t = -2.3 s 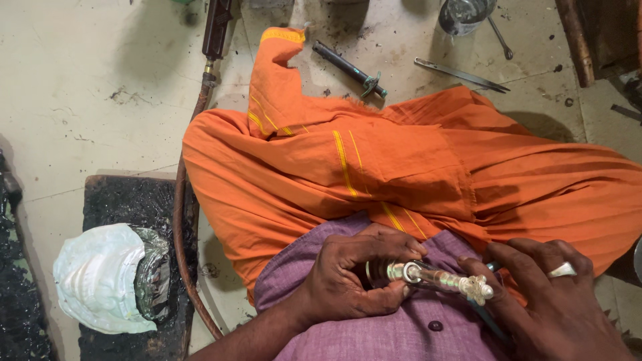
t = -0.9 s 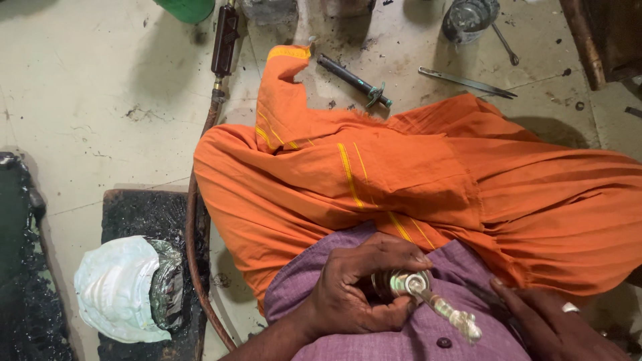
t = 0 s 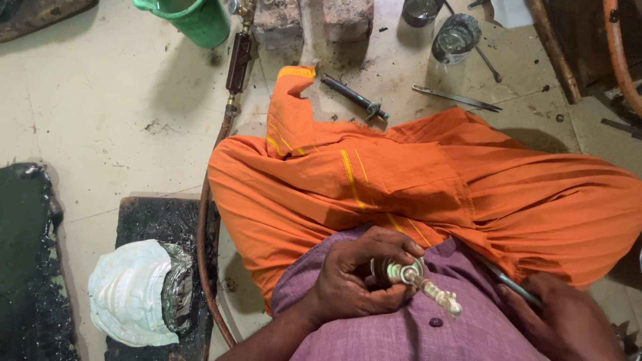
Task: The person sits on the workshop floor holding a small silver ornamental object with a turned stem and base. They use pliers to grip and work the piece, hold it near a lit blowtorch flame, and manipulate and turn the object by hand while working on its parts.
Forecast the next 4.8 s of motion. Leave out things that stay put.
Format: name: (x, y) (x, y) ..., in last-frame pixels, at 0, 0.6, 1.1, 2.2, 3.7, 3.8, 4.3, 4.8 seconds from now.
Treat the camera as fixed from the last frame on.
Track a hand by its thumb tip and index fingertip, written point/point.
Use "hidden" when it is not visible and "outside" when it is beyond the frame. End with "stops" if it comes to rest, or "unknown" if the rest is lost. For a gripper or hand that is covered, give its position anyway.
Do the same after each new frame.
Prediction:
blue-handled pliers: (507, 281) (579, 291) (486, 265) (476, 281) (467, 281) (470, 275) (495, 265) (517, 275)
left hand: (407, 291)/(412, 260) (402, 287)/(408, 260) (402, 289)/(407, 268) (400, 285)/(395, 281) (403, 289)/(391, 289) (400, 287)/(398, 282) (399, 280)/(408, 267) (410, 289)/(418, 265)
right hand: (513, 301)/(532, 305) (552, 301)/(553, 294) (493, 307)/(502, 284) (490, 312)/(477, 249) (486, 303)/(466, 255) (491, 303)/(465, 247) (520, 309)/(518, 266) (501, 300)/(491, 258)

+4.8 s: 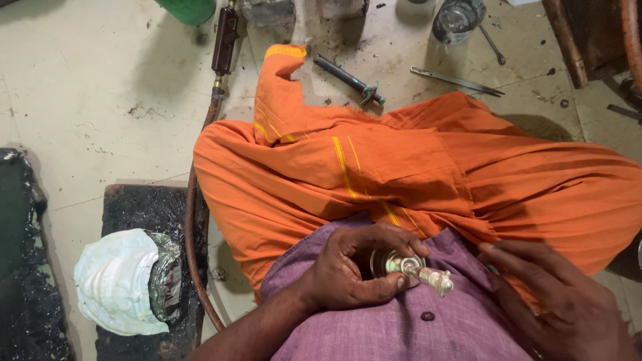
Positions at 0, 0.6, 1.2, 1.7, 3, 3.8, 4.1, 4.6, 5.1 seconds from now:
silver ornamental bell with stem: (409, 268) (420, 276) (421, 277) (425, 273) outside outside outside outside outside
blue-handled pliers: (513, 266) (564, 293) (564, 293) hidden hidden hidden hidden hidden hidden
left hand: (403, 283)/(412, 257) (405, 291)/(414, 269) (404, 291)/(415, 265) (405, 289)/(415, 262) (284, 35)/(283, 30) (315, 71)/(316, 67) (306, 64)/(306, 59) outside outside
right hand: (496, 291)/(487, 249) (444, 294)/(432, 265) (441, 298)/(427, 266) (446, 297)/(432, 263) outside outside outside outside (364, 2)/outside

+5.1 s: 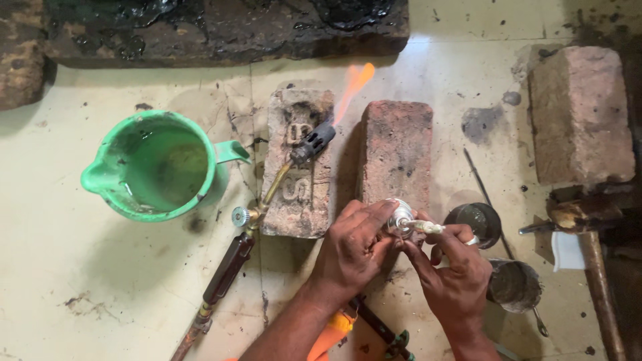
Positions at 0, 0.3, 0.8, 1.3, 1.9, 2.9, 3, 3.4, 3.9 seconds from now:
silver ornamental bell with stem: (409, 223) (399, 226) (399, 227) (400, 228) (393, 227) (348, 208) (343, 207) (329, 204) (334, 209)
reddish brick: (397, 160) (397, 160) (397, 160) (397, 160) (397, 160) (397, 160) (397, 160) (399, 182) (386, 195)
left hand: (392, 238)/(393, 198) (381, 244)/(385, 206) (384, 243)/(389, 215) (381, 244)/(390, 203) (377, 240)/(387, 194) (359, 228)/(342, 179) (355, 227)/(338, 178) (336, 220)/(320, 177) (341, 225)/(327, 185)
right hand: (404, 244)/(419, 218) (394, 250)/(409, 226) (400, 246)/(408, 234) (401, 246)/(407, 232) (414, 245)/(420, 230) (403, 250)/(411, 145) (409, 235)/(444, 137) (375, 238)/(418, 202) (506, 358)/(507, 333)

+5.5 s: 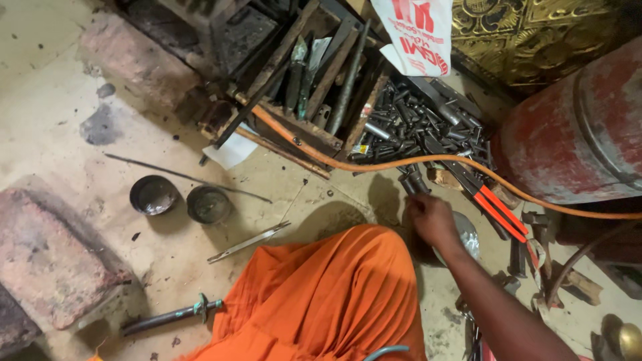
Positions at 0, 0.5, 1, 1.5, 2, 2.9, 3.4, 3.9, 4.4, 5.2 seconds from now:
reddish brick: (50, 258) (50, 258) (50, 258) (50, 258) (19, 254) (20, 250) (21, 244) (21, 248) (24, 249) (22, 241)
short steel rod: hidden hidden hidden (229, 263) (167, 302) hidden hidden hidden hidden hidden
right hand: (409, 199)/(409, 192) (393, 148)/(390, 138) (402, 155)/(407, 154) (234, 248)/(224, 239) (170, 312)/(166, 297) (94, 305)/(100, 309) (100, 282)/(108, 300) (85, 294)/(99, 296) (71, 313)/(89, 303) outside

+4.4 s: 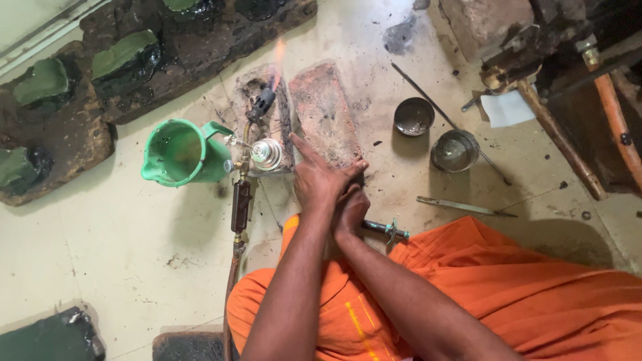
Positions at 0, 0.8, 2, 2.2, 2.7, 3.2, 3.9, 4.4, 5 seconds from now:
silver ornamental bell with stem: (261, 151) (261, 151) (261, 151) (344, 150) (349, 153) (346, 153) (347, 153) (347, 153) (339, 154)
left hand: (362, 166)/(283, 139) (235, 182)/(230, 167) (313, 163)/(309, 147) (337, 160)/(330, 133) (344, 166)/(341, 147) (343, 165)/(340, 147) (345, 166)/(342, 150) (344, 165)/(342, 150) (331, 162)/(327, 143)
right hand: (325, 178)/(336, 179) (279, 160)/(278, 135) (375, 143)/(371, 135) (366, 159)/(365, 147) (357, 160)/(356, 150) (358, 160)/(357, 151) (357, 162)/(354, 150) (357, 162)/(356, 153) (372, 147)/(377, 139)

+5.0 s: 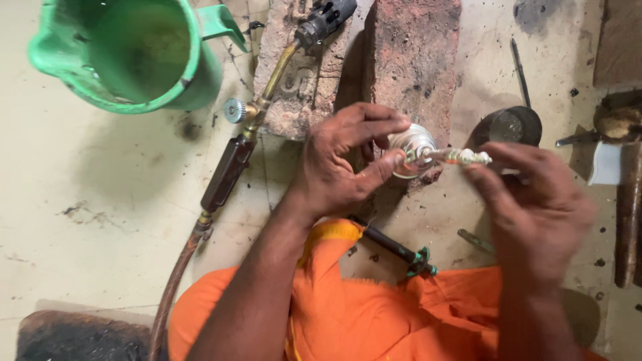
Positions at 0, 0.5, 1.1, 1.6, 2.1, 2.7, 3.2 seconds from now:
left hand: (398, 155)/(406, 126) (404, 340)/(406, 302) (360, 286)/(340, 283) (340, 356)/(316, 353) (313, 336)/(284, 336) (312, 327)/(284, 334) (312, 323)/(290, 333)
right hand: (474, 161)/(485, 152) (582, 303)/(596, 293) (547, 318)/(553, 295) (547, 346)/(569, 312) (506, 340)/(526, 302) (504, 353)/(519, 302) (503, 353)/(515, 304)

